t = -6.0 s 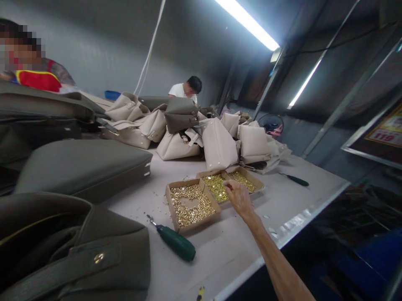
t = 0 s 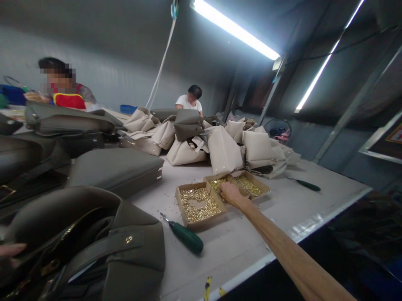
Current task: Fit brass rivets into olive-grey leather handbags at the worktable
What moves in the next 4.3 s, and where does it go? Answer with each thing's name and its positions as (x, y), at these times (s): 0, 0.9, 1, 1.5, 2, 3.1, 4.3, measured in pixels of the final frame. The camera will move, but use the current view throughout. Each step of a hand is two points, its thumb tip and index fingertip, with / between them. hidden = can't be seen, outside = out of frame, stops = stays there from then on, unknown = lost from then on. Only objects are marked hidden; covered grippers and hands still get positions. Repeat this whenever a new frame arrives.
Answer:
olive-grey leather handbag: hidden (59, 278) (54, 282) (9, 294) outside outside outside
right hand: (219, 194)/(221, 191) (212, 182)/(213, 186) (196, 181)/(198, 186) outside outside outside outside

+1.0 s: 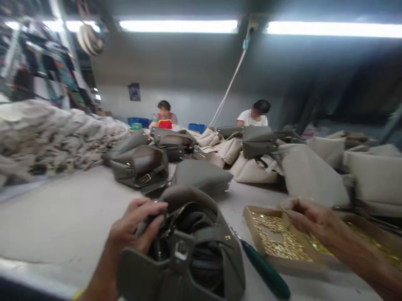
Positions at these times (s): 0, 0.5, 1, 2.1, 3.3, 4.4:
olive-grey leather handbag: (187, 249) (176, 244) (165, 250) (157, 254) (161, 255) (179, 252)
small brass rivet fitting: hidden (170, 208) (155, 213) (153, 209) hidden hidden
left hand: (159, 217)/(162, 208) (152, 217)/(158, 205) (150, 215)/(158, 205) (149, 214)/(156, 205) (146, 218)/(152, 209) (125, 249)/(134, 222)
right hand: (282, 210)/(282, 216) (172, 207)/(179, 213) (155, 214)/(161, 219) (151, 209)/(160, 215) (148, 211)/(154, 214) (135, 230)/(139, 236)

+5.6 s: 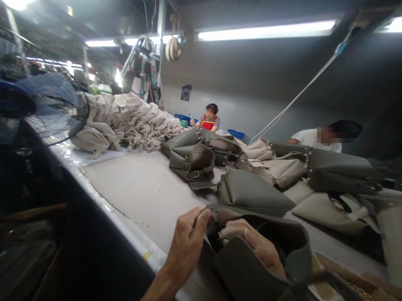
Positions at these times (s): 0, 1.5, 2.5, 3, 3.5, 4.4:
olive-grey leather handbag: (258, 259) (255, 261) (266, 280) (253, 277) (231, 277) outside
left hand: (209, 209)/(207, 229) (208, 219)/(210, 238) (217, 216)/(215, 234) (229, 234)/(220, 222) (241, 230)/(232, 223) (283, 253)/(282, 264)
right hand: (224, 242)/(221, 243) (215, 233)/(221, 237) (219, 221)/(229, 226) unknown

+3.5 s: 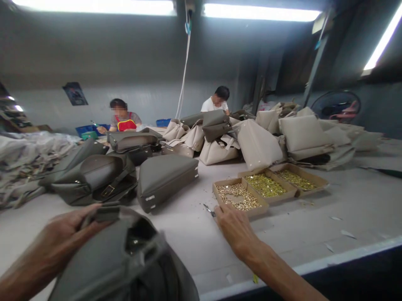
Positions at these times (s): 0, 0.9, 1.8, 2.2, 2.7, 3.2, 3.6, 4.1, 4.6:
olive-grey leather handbag: (122, 261) (157, 248) (157, 248) (162, 250) (154, 250) (156, 251) (159, 248) (161, 249) (153, 249)
green-handled hand tool: (217, 217) (182, 222) (186, 215) (191, 212) (181, 215) (182, 215) (191, 220) (184, 201) (176, 205)
left hand: (119, 217)/(121, 216) (163, 205)/(171, 212) (172, 202)/(178, 206) (169, 215)/(180, 206) (164, 217)/(174, 206) (161, 217)/(172, 206) (161, 213)/(171, 201) (162, 213)/(171, 202) (154, 215)/(164, 203)
right hand: (223, 211)/(217, 216) (201, 229)/(177, 219) (195, 223)/(181, 212) (203, 219)/(182, 211) (194, 225)/(173, 213) (189, 222)/(170, 210) (178, 213)/(169, 208) (189, 207)/(172, 201) (177, 208)/(166, 204)

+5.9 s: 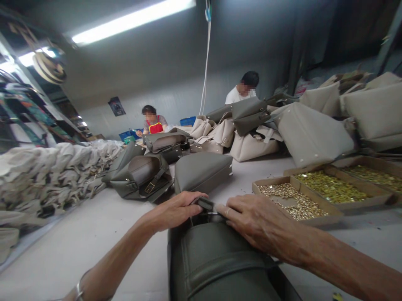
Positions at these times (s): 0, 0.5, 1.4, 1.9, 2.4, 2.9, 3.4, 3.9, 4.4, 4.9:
olive-grey leather handbag: (220, 259) (227, 262) (225, 261) (227, 261) (227, 263) (232, 275) (233, 283) (204, 263) (196, 256) (181, 274)
green-handled hand tool: (229, 216) (241, 213) (239, 214) (240, 215) (241, 214) (235, 214) (232, 216) (270, 207) (264, 249) (269, 242)
left hand: (200, 209)/(210, 202) (208, 206)/(216, 206) (208, 204)/(215, 204) (209, 202)/(215, 203) (210, 202)/(217, 203) (208, 205)/(216, 205) (208, 210)/(214, 209) (196, 197)/(203, 190) (197, 199)/(196, 198) (214, 277)/(208, 285)
right hand: (233, 217)/(223, 214) (243, 216)/(232, 213) (242, 218)/(226, 209) (242, 220)/(226, 210) (243, 219)/(229, 211) (239, 221)/(226, 211) (233, 223)/(226, 217) (264, 211)/(256, 199) (246, 211)/(235, 203) (217, 253)/(205, 227)

